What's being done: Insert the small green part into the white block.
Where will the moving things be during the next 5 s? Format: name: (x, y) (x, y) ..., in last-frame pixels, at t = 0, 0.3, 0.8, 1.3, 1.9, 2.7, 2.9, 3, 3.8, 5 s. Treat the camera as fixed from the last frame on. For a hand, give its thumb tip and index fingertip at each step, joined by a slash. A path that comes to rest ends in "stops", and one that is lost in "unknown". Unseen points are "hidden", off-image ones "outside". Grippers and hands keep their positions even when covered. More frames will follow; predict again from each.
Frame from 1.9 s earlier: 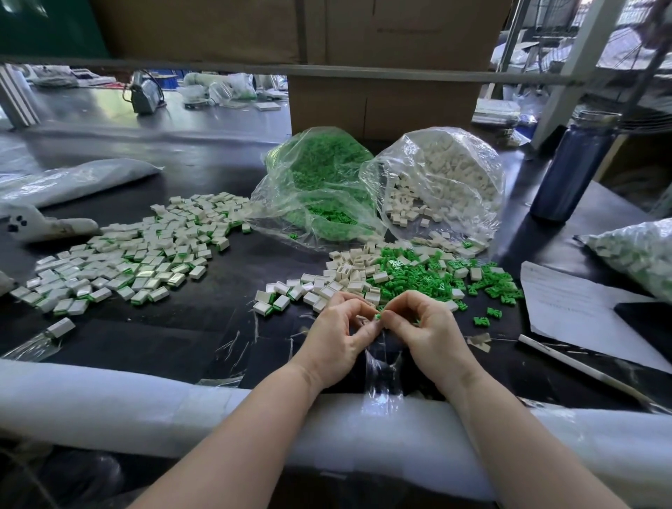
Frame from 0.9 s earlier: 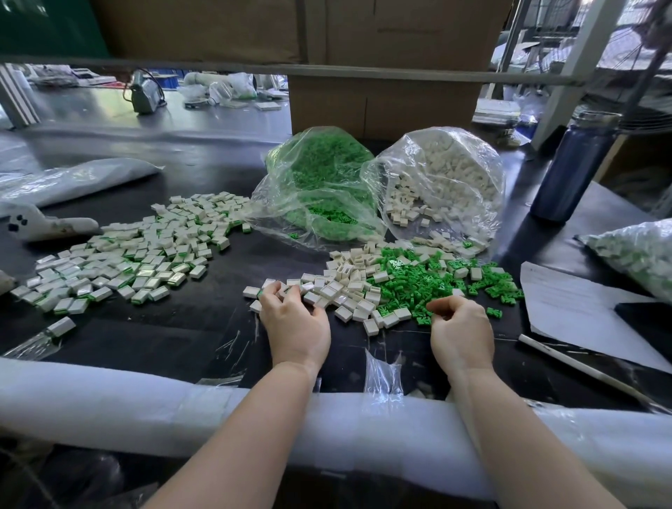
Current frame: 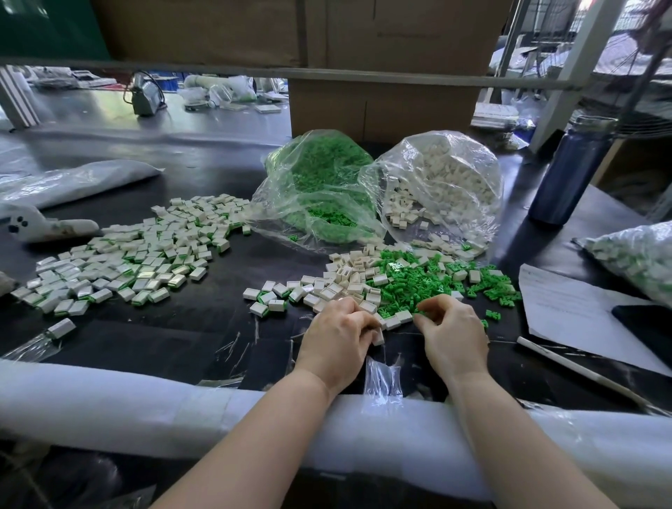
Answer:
white block: (377, 336) (380, 336) (369, 316) (373, 298) (376, 313) (378, 316) (379, 314) (379, 316) (368, 311) (382, 329)
small green part: (422, 315) (417, 309) (409, 299) (400, 288) (390, 308) (385, 314) (388, 310) (389, 314) hidden (387, 326)
left hand: (378, 321)/(381, 312) (388, 331)/(382, 322) (373, 319)/(374, 314) (383, 299)/(385, 295) (386, 317)/(389, 309) (382, 319)/(384, 314) (383, 317)/(389, 313) (383, 320)/(389, 315) (379, 314)/(380, 307) (386, 332)/(389, 326)
right hand: (414, 310)/(415, 306) (404, 306)/(402, 305) (397, 306)/(396, 304) (395, 286)/(395, 285) (389, 304)/(389, 302) (386, 315)/(385, 315) (387, 316)/(388, 307) (386, 319)/(390, 310) (391, 311)/(391, 319) (383, 322)/(388, 329)

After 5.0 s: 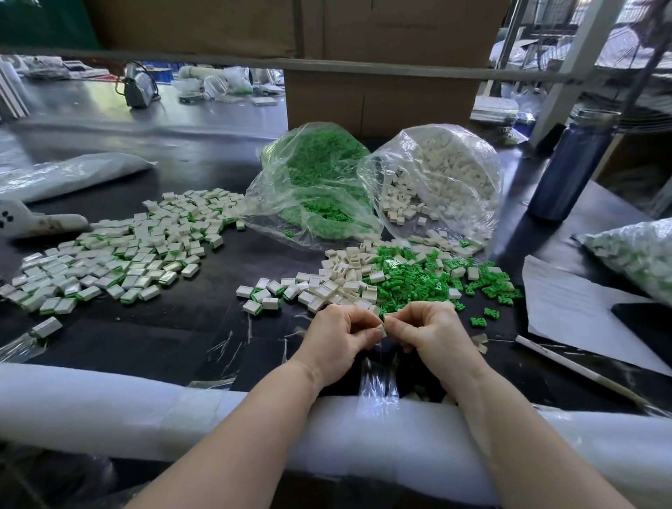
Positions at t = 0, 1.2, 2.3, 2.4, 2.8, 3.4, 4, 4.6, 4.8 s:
white block: (378, 327) (370, 315) hidden hidden hidden (373, 318) (301, 293) (270, 299) (260, 301)
left hand: (383, 331)/(385, 325) (386, 320)/(391, 313) (386, 328)/(392, 323) (386, 329)/(391, 324) (387, 328)/(393, 323) (387, 317)/(383, 314) (300, 289)/(301, 275) (317, 298)/(311, 277) (327, 300)/(325, 286)
right hand: (379, 321)/(385, 329) (375, 306)/(362, 318) (374, 315)/(364, 322) (376, 316)/(363, 323) (374, 315)/(366, 324) (379, 313)/(382, 314) (409, 295)/(408, 302) (433, 310)/(425, 304) (429, 312)/(426, 301)

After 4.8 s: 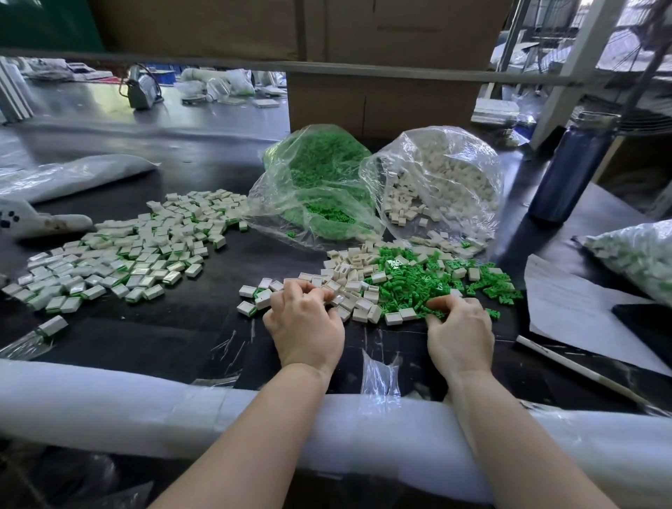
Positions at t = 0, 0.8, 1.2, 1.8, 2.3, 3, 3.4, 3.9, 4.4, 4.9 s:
white block: (342, 313) (349, 315) (363, 307) (376, 318) (377, 317) (378, 324) (378, 329) (375, 322) stops
small green part: (436, 314) (422, 302) (410, 297) (391, 305) (387, 311) (384, 314) (385, 324) (386, 321) (383, 322) (382, 326)
left hand: (329, 300)/(327, 286) (354, 309)/(350, 301) (371, 309)/(374, 301) (383, 320)/(385, 311) (381, 322)/(381, 313) (380, 321)/(386, 316) (381, 334)/(389, 330) (385, 328)/(387, 313) (378, 319)/(384, 324) (380, 323)/(387, 326)
right hand: (431, 312)/(427, 301) (415, 302)/(408, 290) (407, 299)/(395, 291) (390, 305)/(387, 298) (386, 310)/(388, 309) (381, 321)/(384, 317) (379, 334)/(386, 326) (383, 314)/(385, 316) (382, 320)/(383, 327) (381, 326)/(383, 333)

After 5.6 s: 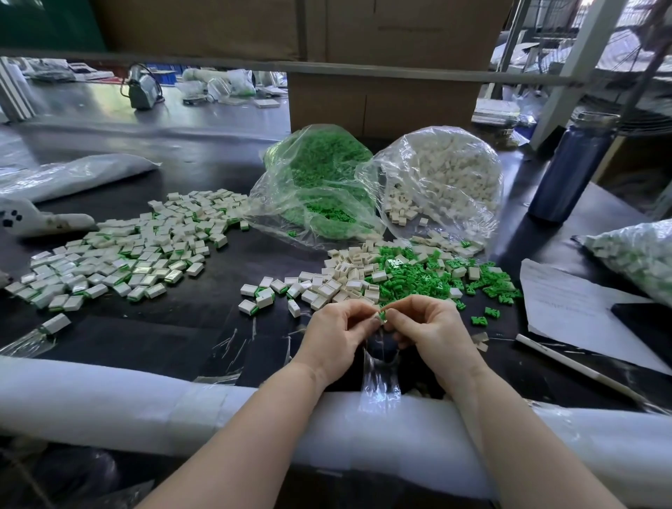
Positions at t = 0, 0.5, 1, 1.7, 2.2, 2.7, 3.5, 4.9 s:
white block: (376, 317) (378, 326) (376, 320) (372, 315) hidden hidden hidden (365, 304)
small green part: (382, 315) (382, 326) (379, 318) hidden hidden hidden hidden (369, 303)
left hand: (379, 317)/(385, 313) (382, 328)/(385, 322) (378, 322)/(385, 325) (388, 323)/(396, 317) (387, 329)/(396, 323) (386, 331)/(395, 327) (382, 330)/(393, 325) (370, 304)/(370, 299)
right hand: (382, 313)/(381, 315) (379, 321)/(382, 327) (375, 319)/(381, 323) (374, 312)/(366, 319) (375, 314)/(366, 329) (374, 315)/(363, 329) (374, 314)/(362, 327) (390, 300)/(391, 305)

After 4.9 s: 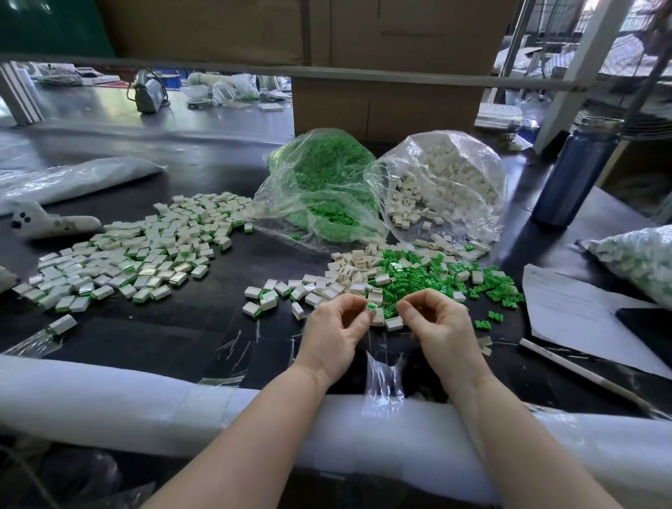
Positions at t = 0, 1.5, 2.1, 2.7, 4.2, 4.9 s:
white block: (369, 307) (272, 308) stops
small green part: hidden hidden hidden (395, 311) (385, 319) (389, 321)
left hand: (374, 308)/(373, 302) (368, 316)/(374, 296) (384, 318)/(382, 295) (378, 323)/(384, 305) (382, 329)/(388, 324) (388, 334)/(390, 314)
right hand: (393, 304)/(395, 308) (415, 312)/(420, 308) (409, 310)/(410, 307) (392, 309)/(396, 305) (384, 326)/(385, 321) (387, 323)/(389, 320)

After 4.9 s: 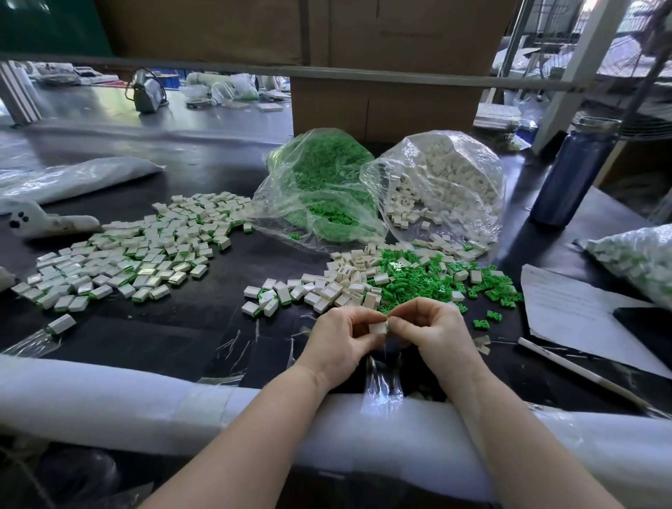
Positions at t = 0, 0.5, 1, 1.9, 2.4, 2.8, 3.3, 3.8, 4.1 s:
left hand: (387, 333)/(389, 313) (378, 318)/(385, 326) (382, 325)/(382, 339) (375, 315)/(383, 328) (377, 314)/(383, 322) (382, 327)/(383, 342) (381, 320)/(388, 324) (381, 323)/(386, 327) (382, 319)/(387, 314)
right hand: (386, 322)/(388, 319) (383, 322)/(387, 331) (383, 329)/(387, 337) (382, 316)/(382, 327) (381, 314)/(384, 329) (382, 324)/(385, 339) (381, 315)/(386, 330) (382, 320)/(386, 335) (384, 319)/(383, 319)

